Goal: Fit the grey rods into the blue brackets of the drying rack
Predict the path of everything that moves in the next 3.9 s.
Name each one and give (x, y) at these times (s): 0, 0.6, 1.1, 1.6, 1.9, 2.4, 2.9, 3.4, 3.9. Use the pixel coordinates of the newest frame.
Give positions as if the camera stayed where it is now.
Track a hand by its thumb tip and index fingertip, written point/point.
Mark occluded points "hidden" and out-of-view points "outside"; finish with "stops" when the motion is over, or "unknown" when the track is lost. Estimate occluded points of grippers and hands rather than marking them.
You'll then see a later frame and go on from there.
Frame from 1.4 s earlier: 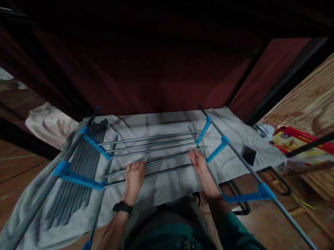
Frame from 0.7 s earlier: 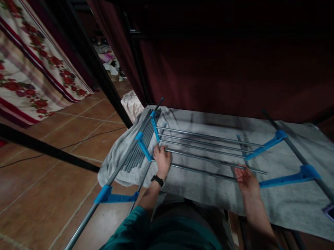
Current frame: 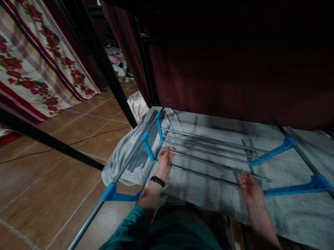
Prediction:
grey metal rod: (209, 162) (205, 160) (198, 157) (196, 157) (196, 157) (200, 158) (199, 153) (190, 143) (190, 116)
left hand: (169, 149)/(168, 149) (178, 152)/(176, 153) (174, 152)/(173, 152) (179, 153)/(179, 153) (179, 153)/(178, 153) (182, 153)/(179, 154) (193, 149)/(190, 149) (202, 146)/(198, 144) (198, 142)/(198, 138)
right hand: (248, 174)/(249, 174) (244, 173)/(246, 173) (246, 173)/(251, 173) (243, 173)/(249, 172) (245, 173)/(252, 175) (245, 175)/(251, 177) (248, 175)/(252, 177) (233, 172)/(237, 170) (219, 171)/(217, 166)

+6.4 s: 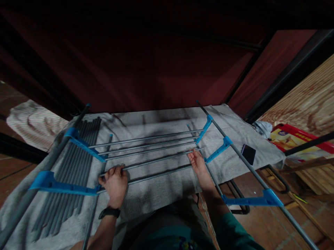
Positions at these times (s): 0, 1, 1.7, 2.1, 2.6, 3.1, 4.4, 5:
grey metal rod: (154, 160) (162, 159) (160, 161) (160, 159) (157, 160) (154, 160) (162, 159) (160, 159)
left hand: (123, 172)/(123, 167) (126, 172)/(132, 167) (130, 170)/(132, 168) (130, 170)/(133, 167) (130, 170)/(131, 168) (126, 169)/(127, 166) (111, 167)/(105, 168) (119, 166)/(115, 166)

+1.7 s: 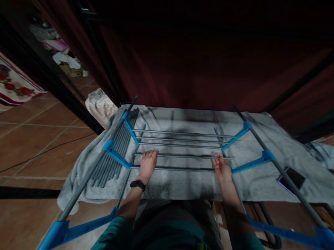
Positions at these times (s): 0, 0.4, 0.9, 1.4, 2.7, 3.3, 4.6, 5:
grey metal rod: (183, 156) (182, 154) (180, 155) (177, 154) (185, 155) (183, 154) (175, 148) (171, 144)
left hand: (156, 157)/(158, 156) (156, 156)/(158, 154) (156, 156)/(156, 155) (153, 155)/(154, 153) (143, 149)/(139, 149) (149, 150)/(146, 149) (161, 143)/(157, 142) (162, 140)/(158, 137)

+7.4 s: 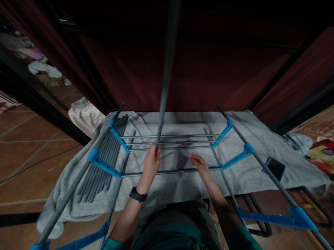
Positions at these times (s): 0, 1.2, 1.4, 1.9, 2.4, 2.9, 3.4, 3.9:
grey metal rod: (162, 108) (168, 158) (167, 158) (171, 159) (175, 159) stops
left hand: (159, 150)/(160, 143) (150, 165)/(157, 158) (150, 165)/(157, 158) (149, 163)/(153, 157) (150, 164)/(153, 162) stops
right hand: (192, 159)/(190, 156) (205, 156)/(206, 155) (206, 155)/(207, 156) (207, 153)/(209, 157) (209, 153)/(210, 156) (209, 155)/(211, 157) (209, 157)/(210, 156) (210, 155)/(211, 156)

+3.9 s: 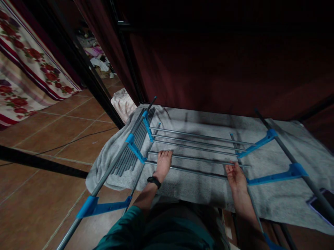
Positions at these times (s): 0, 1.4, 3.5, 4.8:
grey metal rod: (195, 158) (193, 155) (199, 160) (189, 155)
left hand: (169, 157)/(173, 154) (166, 150)/(162, 145) (176, 159)/(178, 157) (174, 154)/(176, 153)

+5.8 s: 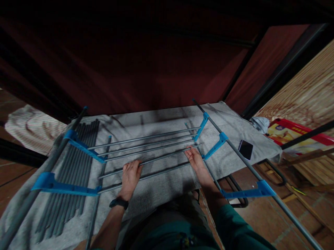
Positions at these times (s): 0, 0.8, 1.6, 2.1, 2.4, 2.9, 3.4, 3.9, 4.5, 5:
grey metal rod: (152, 160) (157, 159) (161, 157) (161, 156) (161, 156) (159, 155) (157, 154) (155, 152) (149, 151) (144, 151)
left hand: (141, 166)/(142, 165) (140, 166)/(143, 164) (131, 167)/(134, 163) (116, 166)/(108, 167) (120, 164)/(116, 164) (121, 161)/(117, 162) (132, 157)/(129, 158) (134, 154)/(131, 155) (129, 152)/(125, 152) (132, 152)/(126, 151)

